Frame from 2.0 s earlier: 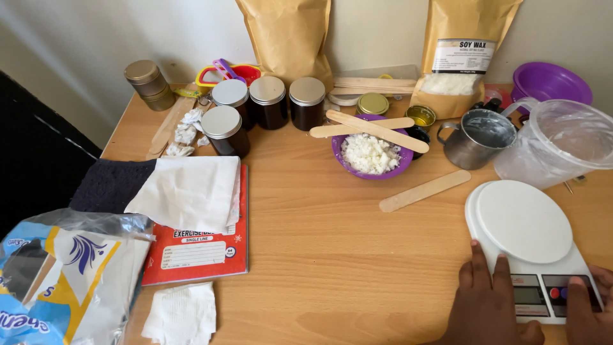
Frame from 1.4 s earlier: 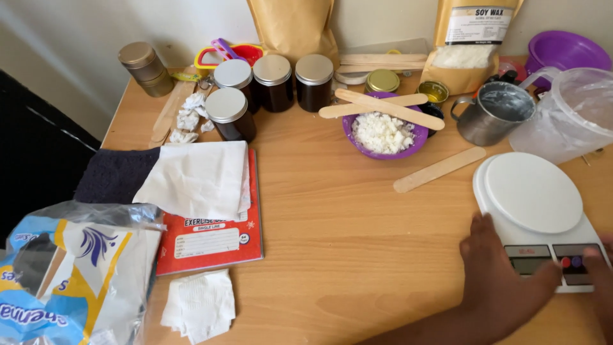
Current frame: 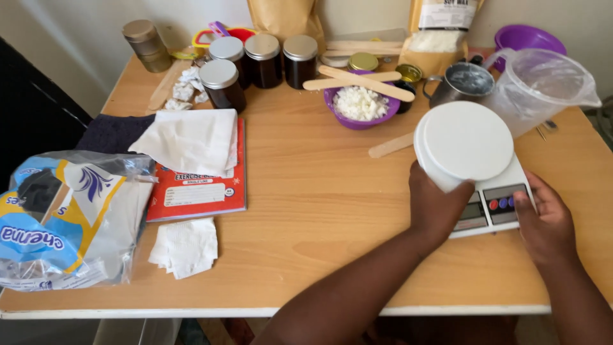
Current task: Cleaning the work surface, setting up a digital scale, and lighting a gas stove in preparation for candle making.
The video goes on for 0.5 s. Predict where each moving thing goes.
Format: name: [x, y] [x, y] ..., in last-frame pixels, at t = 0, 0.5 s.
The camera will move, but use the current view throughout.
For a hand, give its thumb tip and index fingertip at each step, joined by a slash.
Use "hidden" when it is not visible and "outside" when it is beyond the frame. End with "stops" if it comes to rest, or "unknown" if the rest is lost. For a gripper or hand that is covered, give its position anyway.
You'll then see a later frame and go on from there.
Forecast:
white digital kitchen scale: [471, 165] [484, 156]
left hand: [468, 183]/[431, 152] [482, 199]/[470, 170]
right hand: [518, 192]/[522, 172] [537, 186]/[536, 170]

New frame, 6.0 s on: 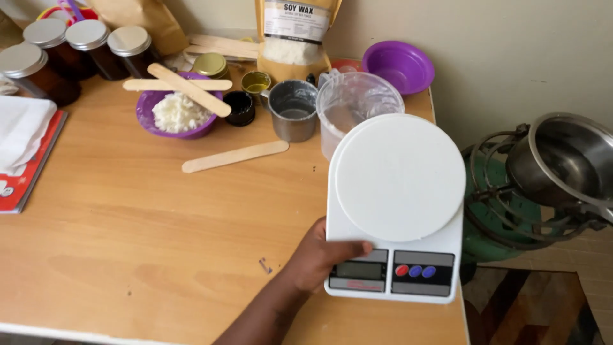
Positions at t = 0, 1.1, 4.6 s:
white digital kitchen scale: [396, 206] [397, 228] [458, 221]
left hand: [372, 250]/[374, 225] [369, 260]/[374, 240] [436, 255]/[433, 232]

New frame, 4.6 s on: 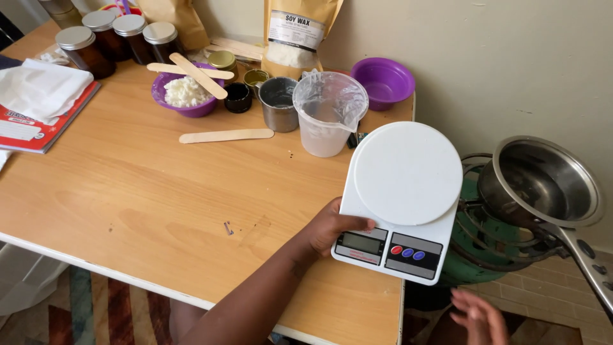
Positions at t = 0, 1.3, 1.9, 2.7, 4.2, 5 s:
white digital kitchen scale: [398, 201] [338, 214] [331, 218] [313, 221] [218, 197] [218, 197]
left hand: [373, 227]/[378, 211] [307, 211]/[303, 196] [288, 205]/[272, 231] [284, 223]/[280, 210] [598, 251]/[568, 250] [584, 264]/[564, 262]
right hand: [470, 301]/[463, 282] [361, 256]/[379, 234] [360, 255]/[368, 250] [353, 262]/[359, 236] outside/[605, 276] [555, 276]/[566, 269]

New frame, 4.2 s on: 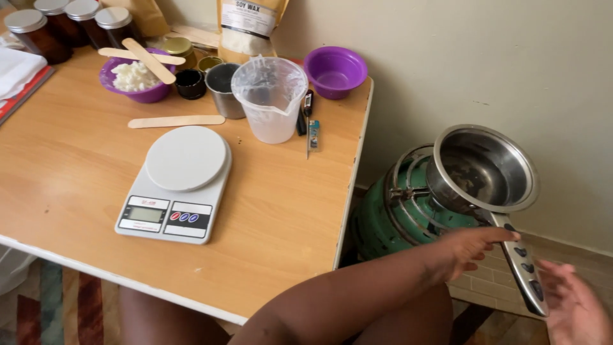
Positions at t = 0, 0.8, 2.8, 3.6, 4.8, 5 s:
steel saucepan with long handle: [482, 172] [472, 173] [241, 185] stops
clear lighter with blue top: [314, 135] [314, 135] [312, 135] [425, 192] [407, 170] [409, 171]
left hand: [515, 236]/[502, 239] [510, 251]/[496, 250] unknown
right hand: [565, 268]/[542, 265] [488, 264]/[499, 256] [311, 149]/[322, 148] [417, 229]/[423, 217] [426, 221]/[446, 219] [425, 222]/[443, 220]

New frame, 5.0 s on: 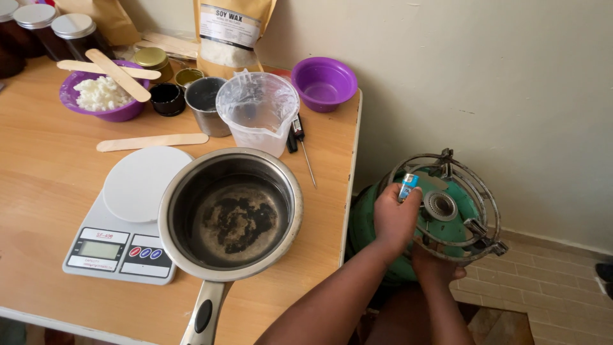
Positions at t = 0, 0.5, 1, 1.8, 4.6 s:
steel saucepan with long handle: [231, 215] [231, 215] [231, 215] [231, 215] [380, 197]
clear lighter with blue top: [407, 188] [407, 187] [409, 186] [491, 185] [303, 208]
left hand: [416, 190]/[409, 205] [418, 193]/[416, 200] [417, 192]/[416, 199] [418, 189]/[434, 207] [392, 317]/[392, 284]
right hand: [419, 234]/[436, 230] [447, 234]/[444, 225] [444, 232]/[437, 227] [483, 179]/[476, 196] outside/[346, 317]

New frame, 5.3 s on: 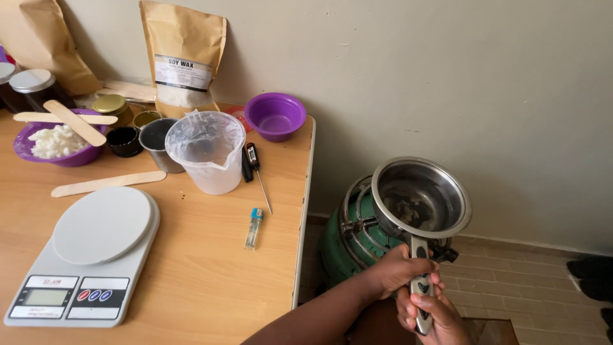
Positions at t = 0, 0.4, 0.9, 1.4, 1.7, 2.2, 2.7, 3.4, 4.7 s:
white digital kitchen scale: [86, 254] [86, 254] [86, 254] [86, 254] [86, 254] [86, 254] [86, 254] [98, 244] [14, 237]
left hand: [438, 265]/[433, 265] [442, 262]/[441, 274] [447, 270]/[447, 270] [438, 261]/[427, 266] [415, 268]/[400, 300] [372, 306]/[349, 257] [302, 320]/[291, 265] [153, 265]/[82, 241] [129, 150]/[119, 140]
right hand: [413, 296]/[427, 285] [421, 295]/[426, 282] [436, 293]/[425, 265] [462, 269]/[424, 279] [430, 292]/[401, 284] [356, 297]/[319, 265] [327, 269]/[276, 257] [175, 258]/[202, 236] [117, 156]/[146, 131]

